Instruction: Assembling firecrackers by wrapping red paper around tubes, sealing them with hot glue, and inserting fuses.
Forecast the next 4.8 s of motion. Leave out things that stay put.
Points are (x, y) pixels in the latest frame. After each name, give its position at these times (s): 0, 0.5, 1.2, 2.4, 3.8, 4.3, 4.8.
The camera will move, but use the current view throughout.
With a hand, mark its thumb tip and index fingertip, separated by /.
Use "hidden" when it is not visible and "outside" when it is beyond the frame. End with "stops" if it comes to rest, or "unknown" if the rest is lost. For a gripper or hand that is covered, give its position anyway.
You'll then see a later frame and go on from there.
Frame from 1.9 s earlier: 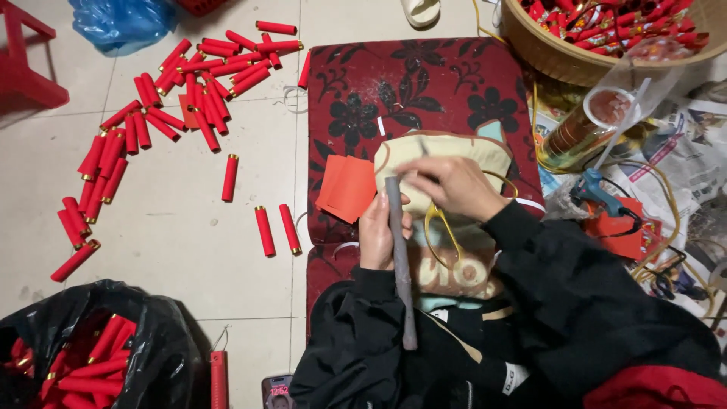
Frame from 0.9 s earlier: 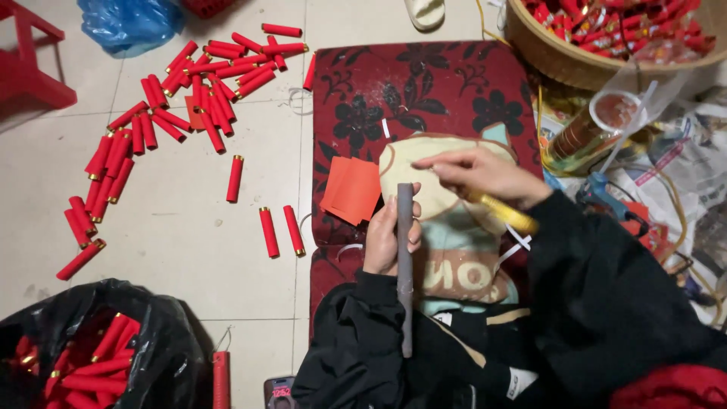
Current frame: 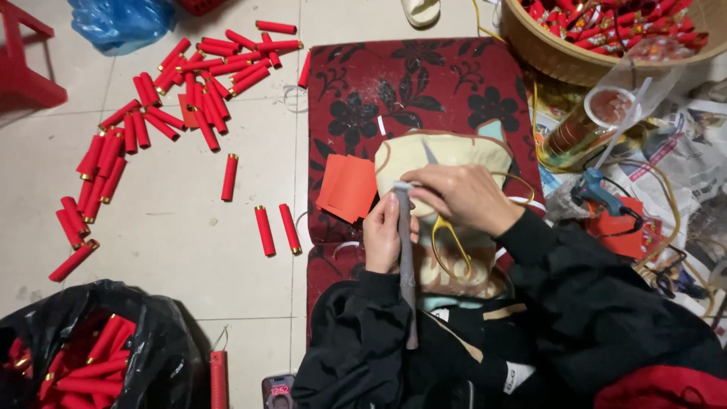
grey plastic tube: (407, 266) (407, 264) (405, 263) (466, 228) (471, 216) (478, 212) (495, 179)
yellow-handled scissors: (449, 204) (470, 220) (472, 212) (502, 368) stops
left hand: (393, 193)/(411, 203) (397, 198)/(410, 194) (398, 198)/(417, 202) (365, 190)/(380, 201) (361, 217)/(346, 168) (362, 217)/(366, 197) (373, 189)/(375, 188)
right hand: (410, 189)/(403, 178) (423, 188)/(402, 167) (424, 183)/(406, 170) (495, 278)/(491, 258) (492, 243)/(488, 223) (494, 249)/(491, 217) (522, 214)/(518, 193)

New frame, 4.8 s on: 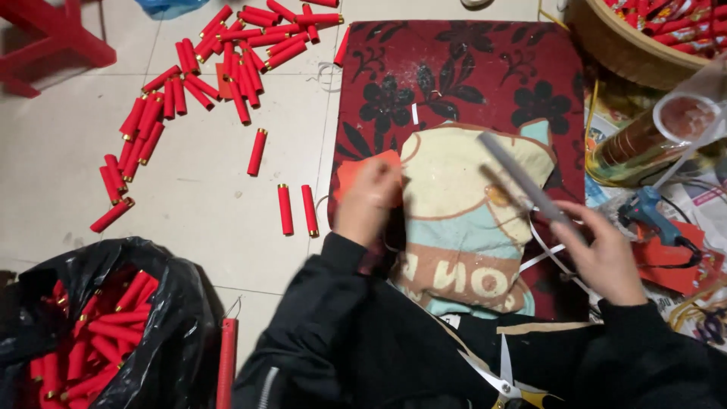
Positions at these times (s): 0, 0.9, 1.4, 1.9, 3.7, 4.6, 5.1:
grey plastic tube: (529, 187) (517, 188) (560, 167) (498, 219) (500, 211) (515, 211) (505, 211)
red paper sheet: (369, 173) (368, 172) (477, 205) (477, 195) (463, 201) (479, 201) (467, 200)
left hand: (394, 183)/(397, 182) (357, 187)/(362, 181) (467, 224)/(465, 224) (464, 214)/(461, 216) (464, 205)/(459, 206) (470, 207)/(467, 207) (461, 207)/(460, 205)
right hand: (554, 230)/(553, 206) (548, 222)/(545, 206) (577, 207)/(583, 186) (528, 228)/(520, 216) (601, 64)/(596, 56) unknown

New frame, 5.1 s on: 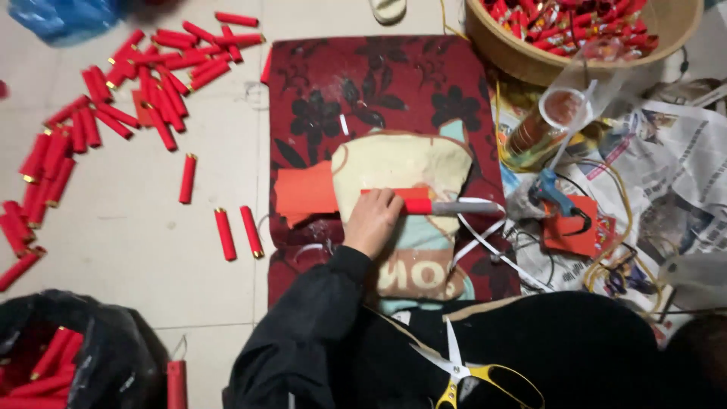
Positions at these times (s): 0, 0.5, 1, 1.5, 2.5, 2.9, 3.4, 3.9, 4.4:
red paper sheet: (400, 201) (397, 203) (401, 204) (394, 204) (395, 202) (394, 198) (384, 198) (381, 199) (393, 197)
blue hot glue gun: (552, 193) (552, 193) (552, 193) (552, 193) (548, 188) (557, 185) (426, 193) (396, 187) (449, 192)
left hand: (395, 208)/(394, 207) (389, 216)/(390, 209) (381, 219)/(380, 205) (376, 219)/(373, 205) (409, 228)/(399, 197) (407, 229)/(398, 198) (410, 234)/(397, 201) stops

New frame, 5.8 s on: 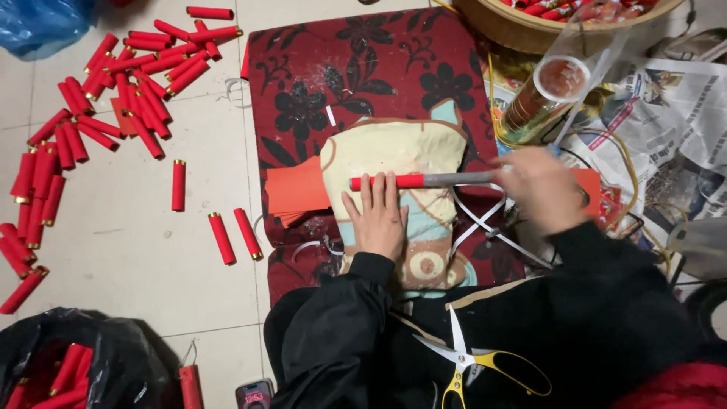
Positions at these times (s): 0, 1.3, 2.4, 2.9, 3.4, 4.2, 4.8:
grey plastic tube: (425, 180) (438, 208) (410, 263) (395, 254) stops
red paper sheet: (387, 182) (420, 177) (418, 225) (396, 211) (397, 208) (397, 209) (392, 221)
blue hot glue gun: (545, 159) (557, 172) stops
gold foil tape strip: (479, 223) (479, 223) (459, 214) (477, 237) (458, 227) (496, 232) (443, 230)
white tape backing strip: hidden hidden hidden (463, 346) (203, 279) stops
left hand: (404, 206)/(391, 174) (390, 196)/(389, 176) (428, 220)/(433, 218) (420, 219)/(415, 212) (419, 219)/(417, 211) (419, 221)/(421, 219) (421, 234)/(424, 213)
right hand: (497, 175)/(500, 163) (437, 208)/(432, 189) (459, 228)/(454, 219) (439, 312)/(433, 281) (472, 230)/(466, 213) (538, 201)/(537, 184) (454, 230)/(453, 247)

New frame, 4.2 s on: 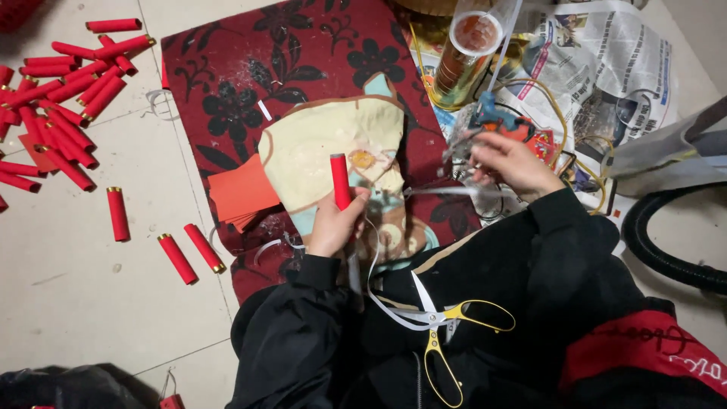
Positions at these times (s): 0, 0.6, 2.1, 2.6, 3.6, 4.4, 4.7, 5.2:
grey plastic tube: (349, 232) (338, 230) (212, 191) (352, 215) (352, 225) (367, 243) stops
red paper sheet: (342, 190) (334, 200) (210, 183) (353, 187) (354, 199) (363, 218) (362, 223) (362, 224)
gold foil tape strip: (437, 191) (379, 197) (367, 170) (375, 173) (369, 185) (369, 175) (361, 176) (365, 180)
left hand: (365, 197)/(368, 195) (364, 207)/(363, 187) (229, 194)/(196, 171) (365, 183)/(367, 155) (350, 181)/(378, 166) (346, 180)/(360, 170) (345, 184)/(362, 173) (353, 187)/(352, 178)
right hand: (472, 154)/(470, 139) (394, 196)/(397, 213) (386, 175)/(378, 169) (388, 175)/(384, 175) (382, 184)/(377, 187) (371, 180)/(380, 180) (364, 182)/(371, 182) (371, 183)/(381, 182)

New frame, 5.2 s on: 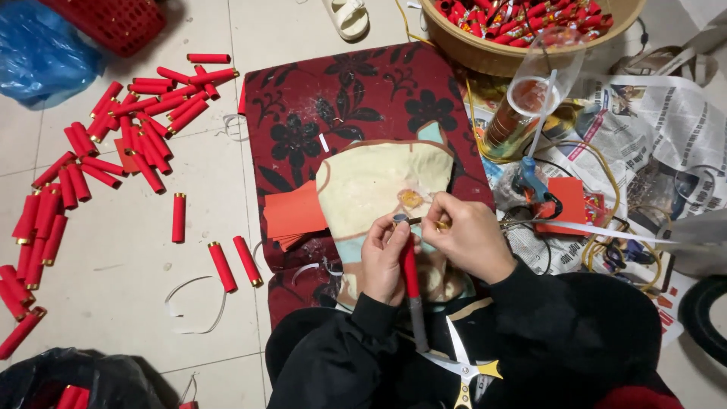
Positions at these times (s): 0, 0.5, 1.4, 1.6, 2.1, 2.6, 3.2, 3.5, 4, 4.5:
grey plastic tube: (411, 284) (409, 287) (413, 297) (411, 296) (394, 282) (399, 278) (400, 281) (402, 284) (403, 286) (405, 293)
yellow-handled scissors: (467, 371) (467, 371) (467, 371) (467, 371) (467, 371) (467, 371) (467, 371) (467, 371) (470, 390) (499, 371)
red paper sheet: (408, 261) (406, 264) (410, 270) (408, 270) (391, 254) (394, 253) (397, 250) (398, 254) (398, 256) (401, 261)
gold foil tape strip: (420, 220) (417, 224) (421, 228) (416, 225) (400, 213) (402, 216) (415, 204) (440, 208) (440, 211) (442, 214)
left hand: (404, 225)/(403, 216) (396, 223)/(408, 218) (403, 227)/(409, 216) (406, 228)/(407, 222) (373, 210)/(386, 204) (377, 213)/(392, 203) (388, 206)/(394, 202) (392, 208)/(397, 205) (391, 212)/(396, 208) (392, 217)/(399, 209)
right hand: (424, 223)/(433, 224) (421, 226)/(429, 226) (426, 233)/(427, 229) (421, 227)/(422, 223) (407, 217)/(408, 213) (413, 218)/(414, 215) (409, 211)/(411, 194) (485, 366)/(485, 342) outside/(476, 377) outside/(495, 366)

